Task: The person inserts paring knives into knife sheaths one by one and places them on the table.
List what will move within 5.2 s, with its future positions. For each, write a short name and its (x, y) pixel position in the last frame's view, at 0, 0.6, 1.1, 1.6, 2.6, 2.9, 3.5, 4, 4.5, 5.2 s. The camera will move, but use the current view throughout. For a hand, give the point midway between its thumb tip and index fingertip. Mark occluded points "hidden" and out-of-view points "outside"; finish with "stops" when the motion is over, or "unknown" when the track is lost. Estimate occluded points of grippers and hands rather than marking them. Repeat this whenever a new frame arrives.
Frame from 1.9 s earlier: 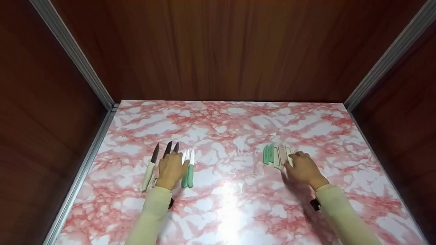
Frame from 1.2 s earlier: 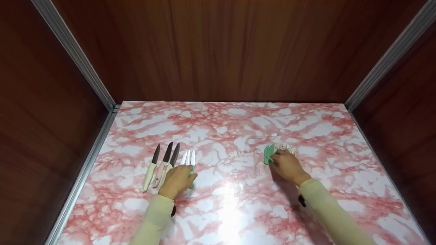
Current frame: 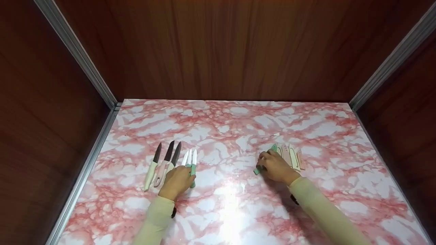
green paring knife with white blade: (193, 168) (194, 169) (198, 169) (203, 172) (212, 171) (216, 170) (225, 173) (226, 174) (228, 174) (231, 175)
green knife sheath: (261, 167) (258, 166) (263, 163) (267, 160) (269, 164) (268, 167) (263, 170) (260, 171) stops
left hand: (196, 175) (198, 172) (199, 173) (201, 176) (210, 172) (214, 172) (223, 174) (224, 175) (226, 175) (229, 176)
right hand: (262, 167) (260, 166) (265, 163) (267, 158) (270, 162) (266, 165) (261, 168) (258, 169) stops

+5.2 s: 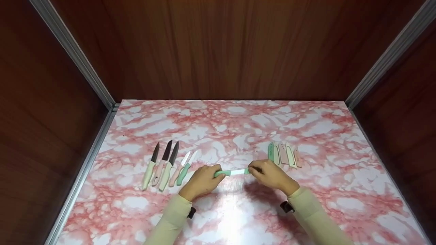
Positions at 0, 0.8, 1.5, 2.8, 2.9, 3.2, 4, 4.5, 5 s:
green paring knife with white blade: (228, 173) (229, 174) (230, 174) (232, 175) (232, 174) (233, 174) (224, 171) (206, 144) (205, 138)
green knife sheath: (253, 170) (251, 171) (249, 172) (246, 172) (246, 172) (246, 173) (237, 166) (214, 135) (208, 131)
left hand: (226, 174) (228, 175) (228, 175) (231, 176) (231, 176) (232, 176) (224, 173) (209, 145) (209, 140)
right hand: (251, 168) (249, 169) (247, 171) (245, 171) (245, 171) (244, 171) (247, 163) (260, 165) (269, 172)

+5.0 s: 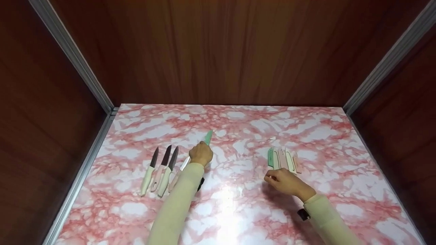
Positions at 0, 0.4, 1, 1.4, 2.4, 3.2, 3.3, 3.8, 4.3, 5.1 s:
pink knife sheath: (298, 164) (298, 164) (298, 164) (298, 164) (298, 161) (297, 161) (298, 161) (298, 159) (288, 159) (280, 167)
green paring knife with white blade: (186, 173) (186, 173) (186, 173) (186, 173) (186, 173) (186, 173) (186, 173) (186, 173) (187, 174) (194, 176)
left hand: (209, 145) (210, 143) (214, 145) (214, 143) (208, 164) (185, 173) (183, 173) (181, 172) (182, 174) (178, 168)
right hand: (269, 178) (276, 178) (278, 177) (282, 177) (301, 161) (303, 162) (302, 162) (300, 157) (290, 158) (281, 164)

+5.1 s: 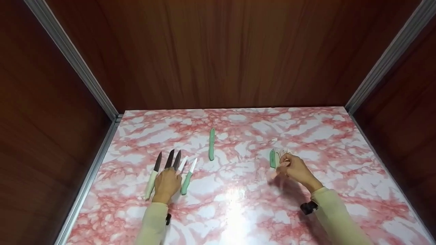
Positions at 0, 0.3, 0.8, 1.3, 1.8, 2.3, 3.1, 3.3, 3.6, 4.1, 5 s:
pink paring knife with white blade: (178, 172) (180, 170) (199, 168) (217, 169) (226, 172) (228, 173) (228, 173) (228, 173) (228, 174) (228, 175) (231, 176)
pink knife sheath: (281, 167) (274, 169) (273, 168) (266, 169) (262, 172) (258, 171) (256, 172) (256, 172) (256, 173) (255, 174) (253, 175)
left hand: (181, 171) (183, 169) (201, 168) (220, 170) (230, 173) (232, 174) (231, 174) (232, 173) (231, 174) (233, 175) (235, 176)
right hand: (282, 165) (278, 164) (275, 164) (265, 166) (262, 170) (258, 169) (255, 168) (255, 171) (256, 173) (255, 174) (252, 174)

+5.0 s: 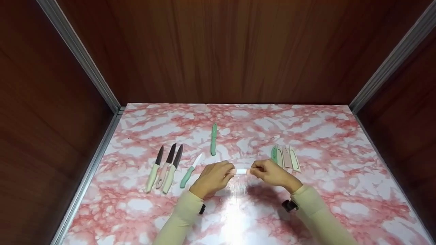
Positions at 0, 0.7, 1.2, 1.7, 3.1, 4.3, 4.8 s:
pink paring knife with white blade: (233, 171) (234, 173) (234, 172) (235, 172) (238, 173) (224, 148) (223, 141)
pink knife sheath: (255, 171) (254, 172) (253, 171) (252, 171) (250, 172) (234, 143) (228, 133)
left hand: (237, 171) (237, 173) (238, 173) (238, 173) (242, 173) (227, 148) (227, 140)
right hand: (254, 170) (252, 170) (251, 170) (250, 170) (250, 170) (265, 171) (270, 175)

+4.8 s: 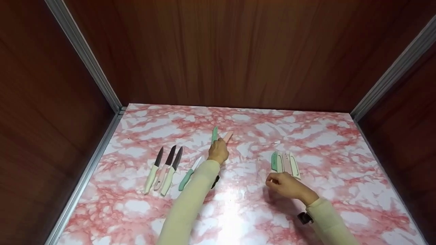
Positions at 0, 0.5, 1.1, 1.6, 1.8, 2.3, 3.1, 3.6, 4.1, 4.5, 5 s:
green knife sheath: (275, 161) (275, 161) (275, 161) (275, 161) (275, 161) (275, 161) (275, 161) (274, 160) (269, 159) (266, 157) (265, 155)
left hand: (227, 144) (228, 146) (229, 145) (231, 145) (232, 143) (220, 148) (196, 162) (194, 167) stops
right hand: (269, 181) (276, 183) (277, 182) (278, 180) (279, 180) (285, 175) (287, 168) (277, 159) (271, 162) (271, 159) (265, 156)

